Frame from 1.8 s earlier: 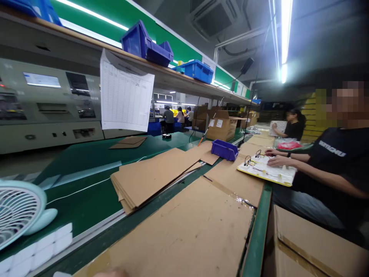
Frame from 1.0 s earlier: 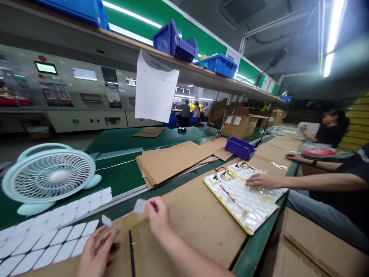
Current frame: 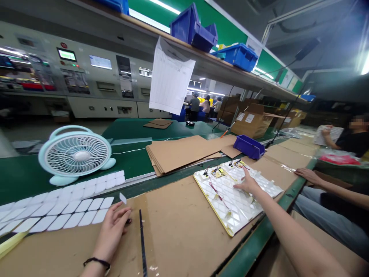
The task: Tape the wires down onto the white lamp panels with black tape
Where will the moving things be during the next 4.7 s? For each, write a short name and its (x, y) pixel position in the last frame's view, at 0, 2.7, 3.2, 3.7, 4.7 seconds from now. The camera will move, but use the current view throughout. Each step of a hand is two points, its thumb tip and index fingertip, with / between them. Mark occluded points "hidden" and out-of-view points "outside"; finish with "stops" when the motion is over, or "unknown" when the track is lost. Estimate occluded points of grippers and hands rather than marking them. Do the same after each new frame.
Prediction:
white lamp panel with circuit board: (226, 199) hidden hidden hidden (137, 272)
white lamp panel with circuit board: (253, 181) (198, 212) (198, 213) stops
small white sticker: (123, 199) hidden hidden hidden (94, 206)
red and black wires: (214, 189) hidden hidden hidden (106, 275)
right hand: (234, 185)/(243, 168) (194, 185)/(198, 188) (198, 193)/(198, 188) (195, 193)/(200, 181) (197, 195)/(201, 188)

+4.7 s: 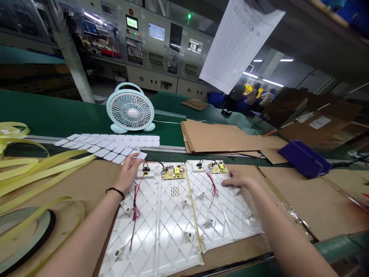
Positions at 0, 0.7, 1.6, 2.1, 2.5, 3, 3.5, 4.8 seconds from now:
small white sticker: (136, 154) (173, 177) (176, 193) stops
roll of black tape: (18, 241) (18, 241) (18, 241) (18, 241) (18, 241) (18, 241) (18, 241) outside
left hand: (141, 159)/(139, 154) (158, 173)/(167, 178) (181, 228)/(178, 217) (184, 229)/(178, 215) (178, 225)/(178, 216) (178, 224)/(178, 217) (176, 217)/(175, 209) outside/(34, 276)
right hand: (222, 182)/(228, 178) (174, 174)/(178, 176) (175, 185)/(179, 189) (176, 185)/(179, 189) (175, 186)/(178, 190) (174, 188)/(176, 190) (179, 186)/(180, 180) outside

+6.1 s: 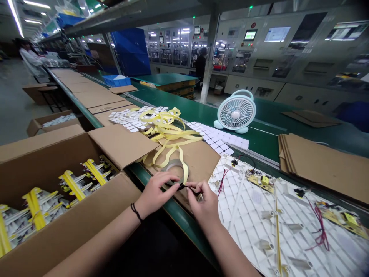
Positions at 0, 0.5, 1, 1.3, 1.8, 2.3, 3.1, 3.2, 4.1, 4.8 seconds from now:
strip of black tape: (181, 186) (180, 185) (239, 194) (274, 164) (264, 148) (261, 153) (250, 154) (254, 152) (277, 170) (240, 179)
red and black wires: (222, 183) (222, 183) (222, 183) (236, 181) (247, 170) (245, 172) (244, 173) (245, 171) (247, 180) (239, 178)
left hand: (179, 182)/(180, 179) (180, 180)/(182, 183) (216, 172)/(221, 175) (237, 173)/(236, 174) (245, 166)/(245, 168) (246, 169)/(248, 171) (247, 171)/(248, 173) (246, 169)/(248, 171) (239, 172)/(240, 175) (236, 175)/(237, 180)
right hand: (190, 190)/(197, 196) (184, 202)/(180, 205) (249, 195)/(249, 194) (281, 179)/(279, 163) (262, 170)/(274, 145) (263, 172)/(269, 148) (256, 173)/(258, 153) (257, 172)/(260, 152) (290, 190)/(288, 170) (242, 181)/(249, 177)

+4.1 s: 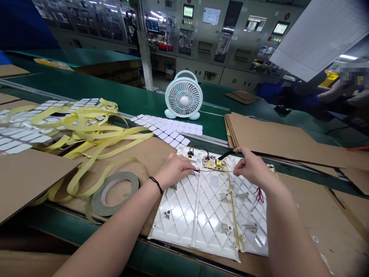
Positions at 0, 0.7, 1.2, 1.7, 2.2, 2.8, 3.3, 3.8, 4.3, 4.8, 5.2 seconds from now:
strip of black tape: (225, 155) (196, 176) (197, 174) (196, 179) (195, 177) (195, 176) (197, 174) (196, 173) (194, 170) (195, 178) (196, 176)
red and black wires: (205, 171) (197, 172) hidden hidden hidden hidden hidden hidden hidden hidden hidden
left hand: (194, 170)/(196, 171) (192, 172)/(195, 177) (193, 172)/(195, 177) (192, 172)/(193, 177) (191, 172)/(191, 177) (191, 173)/(191, 178) (188, 182)/(196, 170) (191, 183)/(197, 175) (194, 185)/(198, 179) (189, 180)/(198, 177) (185, 175)/(195, 173)
right hand: (237, 171)/(234, 153) (198, 178)/(204, 172) (199, 175)/(202, 171) (197, 180)/(199, 175) (197, 178)/(197, 173) (197, 178)/(198, 172) (198, 176)/(198, 169) (200, 175)/(197, 169) (198, 167)/(195, 170) (198, 169)/(194, 170) (205, 167)/(199, 163)

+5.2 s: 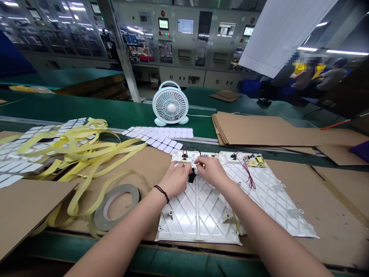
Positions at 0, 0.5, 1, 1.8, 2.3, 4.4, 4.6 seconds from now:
red and black wires: hidden hidden hidden hidden (212, 167) (197, 174) (187, 177)
left hand: (181, 178)/(191, 174) (184, 177)/(189, 174) (183, 176)/(188, 174) (183, 177)/(189, 173) (182, 178)/(188, 174) (128, 223)/(129, 211) (121, 228)/(121, 217)
right hand: (199, 166)/(193, 164) (193, 183)/(189, 182) (198, 177)/(190, 174) (196, 177)/(188, 170) (195, 180)/(190, 173) (232, 164)/(228, 161) (207, 173)/(201, 170)

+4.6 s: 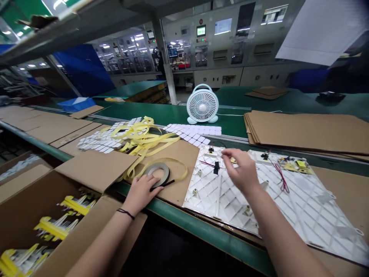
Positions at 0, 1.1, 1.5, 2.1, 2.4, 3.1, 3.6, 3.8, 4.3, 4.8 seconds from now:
strip of black tape: (168, 183) (172, 182) (169, 187) (165, 181) (172, 206) (324, 177) (288, 135) (267, 143) (268, 146) (298, 158)
red and black wires: (283, 180) (283, 180) (283, 180) (283, 180) (283, 180) (283, 180) (254, 168) (258, 159) (258, 160) (266, 166)
left hand: (161, 187)/(161, 182) (172, 187)/(175, 184) (165, 184)/(161, 169) (165, 179)/(164, 180) (165, 175)/(164, 175) (233, 171)/(232, 174) (254, 162)/(253, 165) (254, 156)/(254, 158) (259, 160)/(261, 161) (252, 161)/(255, 163)
right hand: (226, 157)/(222, 155) (176, 184)/(171, 180) (173, 196)/(177, 196) (167, 198)/(167, 198) (174, 217)/(178, 213) (307, 190)/(341, 181) (273, 153)/(296, 135) (261, 160)/(275, 138) (262, 159)/(272, 143) (300, 168)/(304, 155)

